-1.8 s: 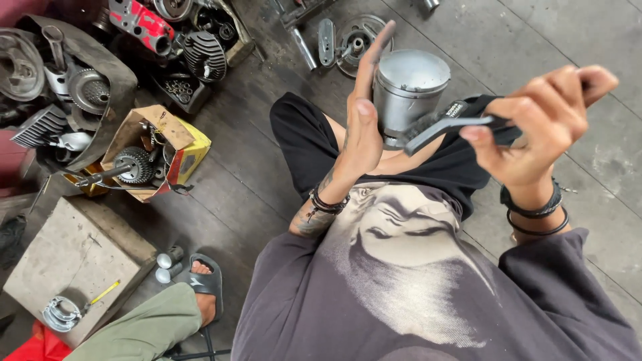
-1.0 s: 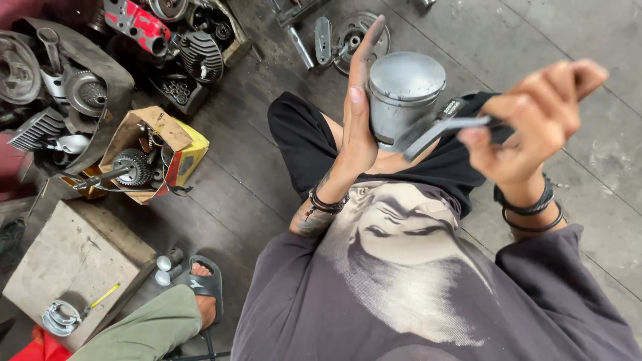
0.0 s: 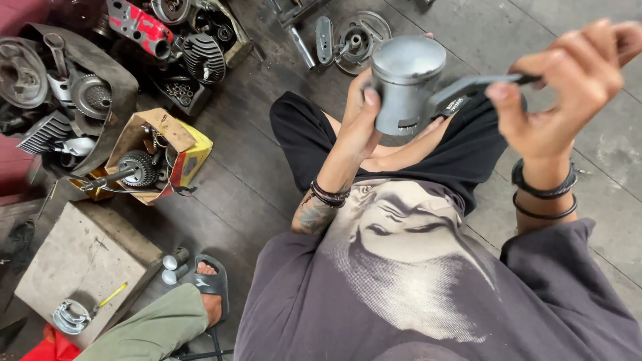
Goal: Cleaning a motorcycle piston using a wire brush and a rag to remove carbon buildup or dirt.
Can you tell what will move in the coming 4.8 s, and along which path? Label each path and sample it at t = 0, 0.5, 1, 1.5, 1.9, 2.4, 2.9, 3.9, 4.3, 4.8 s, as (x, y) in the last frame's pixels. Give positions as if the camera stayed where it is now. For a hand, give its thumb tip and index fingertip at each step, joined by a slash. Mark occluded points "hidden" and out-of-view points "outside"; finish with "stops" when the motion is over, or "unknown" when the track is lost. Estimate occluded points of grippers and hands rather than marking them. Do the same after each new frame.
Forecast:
silver metal piston: (406, 86) (405, 89) (404, 91) (407, 94) (405, 90) (414, 91) (400, 94) (397, 106) (402, 99) (407, 87)
dark gray wire brush: (487, 80) (486, 83) (456, 121) (465, 114) (465, 115) (469, 108) (486, 86) (478, 93) (474, 92) (472, 89)
left hand: (371, 98)/(397, 55) (364, 102)/(406, 39) (376, 107)/(396, 47) (371, 105)/(401, 43) (377, 101)/(403, 42) (383, 99)/(411, 47) (359, 88)/(395, 58) (351, 89)/(392, 77) (362, 95)/(404, 43) (388, 94)/(380, 31)
right hand: (474, 102)/(499, 91) (483, 90)/(503, 89) (478, 110)/(485, 101) (460, 116)/(484, 106) (474, 107)/(490, 100) (467, 104)/(485, 102) (485, 94)/(501, 89) (485, 90)/(485, 90) (479, 91)/(488, 88) (476, 87)/(493, 86)

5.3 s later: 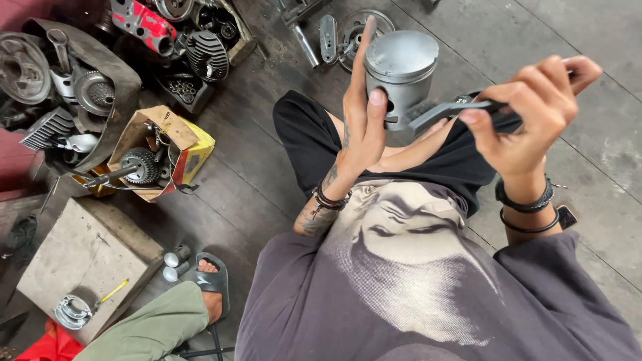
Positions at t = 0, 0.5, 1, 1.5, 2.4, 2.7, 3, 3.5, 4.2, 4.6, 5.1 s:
silver metal piston: (400, 80) (392, 96) (336, 87) (379, 100) (384, 99) (383, 105) (384, 104) (374, 103) (391, 93) (386, 101) (394, 96)
dark gray wire brush: (466, 106) (495, 71) (483, 89) (464, 78) (447, 96) (438, 104) (432, 115) (437, 118) (439, 114) (484, 67) (469, 86)
left hand: (377, 92)/(373, 33) (357, 92)/(374, 33) (319, 95)/(364, 45) (339, 76)/(385, 13) (334, 82)/(368, 18) (327, 78)/(388, 21) (327, 79)/(385, 21) (327, 81)/(373, 22) (337, 97)/(358, 26) (331, 94)/(367, 29) (344, 101)/(366, 29)
right hand: (464, 104)/(487, 99) (498, 68)/(508, 73) (492, 83)/(490, 88) (451, 86)/(472, 81) (450, 95)/(469, 91) (439, 106)/(456, 102) (431, 112)/(454, 107) (432, 114)/(456, 109) (432, 107)/(459, 103) (481, 72)/(497, 72) (459, 94)/(477, 91)

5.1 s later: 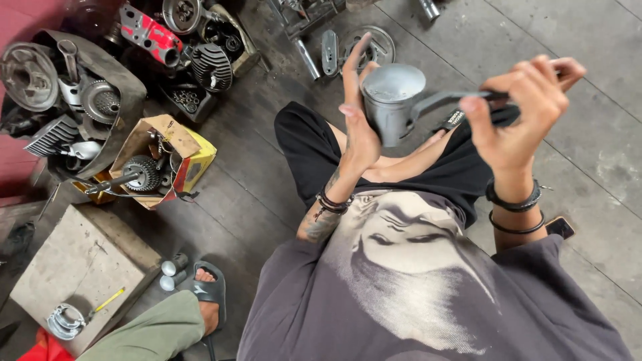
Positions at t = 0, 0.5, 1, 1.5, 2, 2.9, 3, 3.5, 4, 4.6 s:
silver metal piston: (392, 104) (387, 96) (393, 111) (393, 120) (392, 121) (390, 125) (391, 127) (392, 128) (384, 120) (376, 117)
dark gray wire brush: (464, 96) (525, 71) (461, 97) (441, 132) (438, 134) (453, 122) (463, 110) (458, 124) (446, 139) (531, 127)
left hand: (343, 108)/(365, 39) (357, 95)/(402, 67) (359, 88)/(403, 55) (376, 104)/(419, 68) (365, 97)/(403, 71) (368, 104)/(421, 65) (368, 105)/(426, 67) (368, 99)/(419, 72) (359, 88)/(420, 68) (337, 89)/(418, 80)
right hand: (454, 103)/(472, 102) (522, 72)/(532, 77) (458, 99)/(477, 101) (440, 126)/(456, 126) (441, 127)/(464, 122) (440, 121)/(465, 124) (448, 111)/(473, 116) (440, 120)/(469, 123) (438, 128)/(462, 132) (540, 127)/(511, 135)

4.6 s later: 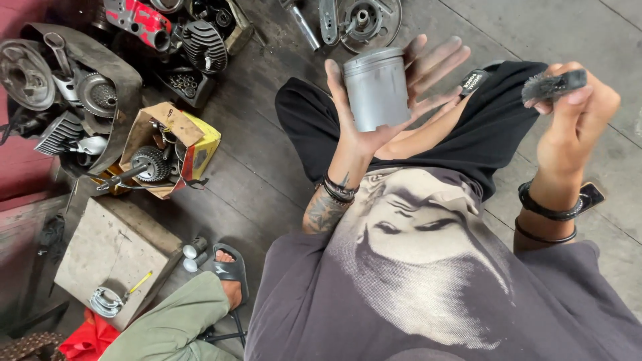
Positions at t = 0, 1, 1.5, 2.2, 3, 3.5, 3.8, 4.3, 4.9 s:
silver metal piston: (376, 89) (405, 96) (399, 95) (404, 98) (404, 112) (399, 115) (415, 122) (403, 121) (394, 86)
dark gray wire brush: (567, 82) (444, 148) (433, 154) (444, 138) (577, 125) (576, 129) (524, 111) (473, 125) (516, 101)
left hand: (328, 62)/(424, 38) (407, 103)/(417, 47) (404, 102)/(410, 51) (412, 105)/(411, 56) (372, 70)/(440, 71) (367, 73)/(419, 79) (389, 91)/(474, 50) (381, 97)/(453, 51) (359, 55)/(417, 49)
right hand: (578, 82)/(541, 94) (453, 156)/(447, 162) (439, 161)/(442, 175) (445, 149)/(445, 164) (575, 127)/(558, 136) (573, 130)/(554, 146) (534, 108)/(521, 127) (460, 122)/(485, 132) (521, 125)/(503, 104)

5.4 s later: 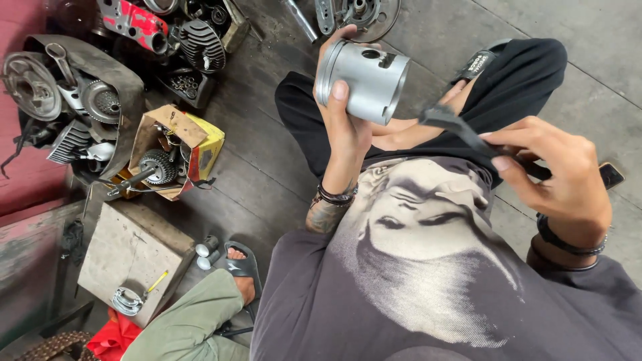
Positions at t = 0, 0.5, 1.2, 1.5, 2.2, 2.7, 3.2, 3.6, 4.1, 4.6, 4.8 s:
silver metal piston: (362, 81) (374, 98) (356, 108) (354, 93) (357, 72) (377, 91) (398, 104) (397, 111) (408, 122) (429, 126) (434, 122)
dark gray wire brush: (483, 148) (451, 137) (442, 146) (469, 134) (540, 84) (520, 122) (533, 129) (535, 132) (524, 152) (520, 176) (508, 180)
left hand: (346, 86)/(350, 32) (357, 104)/(356, 51) (331, 120)/(340, 57) (322, 101)/(342, 46) (320, 77)/(347, 37) (374, 112)/(357, 54) (384, 116)/(387, 72) (380, 110)/(396, 76) (380, 94)/(417, 95) (401, 89)/(439, 103) (403, 83)/(437, 100)
right hand: (500, 157)/(496, 133) (474, 148)/(450, 131) (479, 163)/(465, 149) (493, 128)/(464, 141) (568, 116)/(568, 88) (578, 139)/(618, 100) (622, 147)/(602, 132) (641, 153)/(611, 143) (594, 173)/(576, 165) (512, 191)/(522, 180) (516, 187)/(508, 180)

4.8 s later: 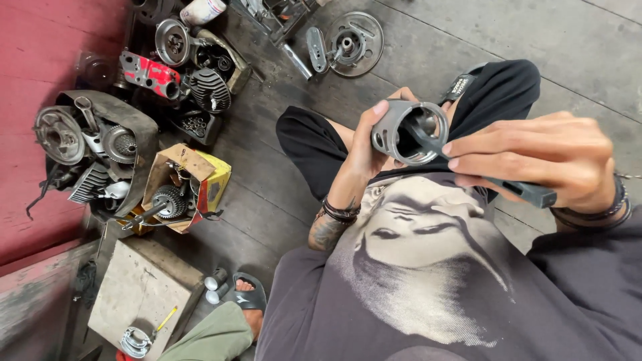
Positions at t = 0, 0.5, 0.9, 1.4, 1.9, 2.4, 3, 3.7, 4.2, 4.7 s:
silver metal piston: (410, 131) (413, 134) (421, 141) (396, 135) (383, 129) (374, 131) (356, 88) (293, 41) (298, 33) (328, 20)
dark gray wire brush: (471, 170) (479, 168) (477, 180) (545, 149) (493, 171) (493, 154) (429, 144) (577, 110) (388, 119) (363, 109)
left hand: (379, 100)/(411, 113) (385, 104)/(418, 118) (396, 106)/(426, 130) (369, 107)/(405, 110) (371, 133)/(396, 95) (353, 138)/(380, 93) (345, 101)/(326, 36) (243, 34)/outside (241, 26)/outside (312, 25)/(295, 17)
right hand: (480, 176)/(471, 169) (481, 198)/(475, 179) (505, 206)/(482, 192) outside/(610, 156) (507, 173)/(508, 174) (546, 138)/(541, 137) (423, 148)/(434, 140) (628, 174)/outside (418, 152)/(417, 141) (373, 162)/(366, 114)

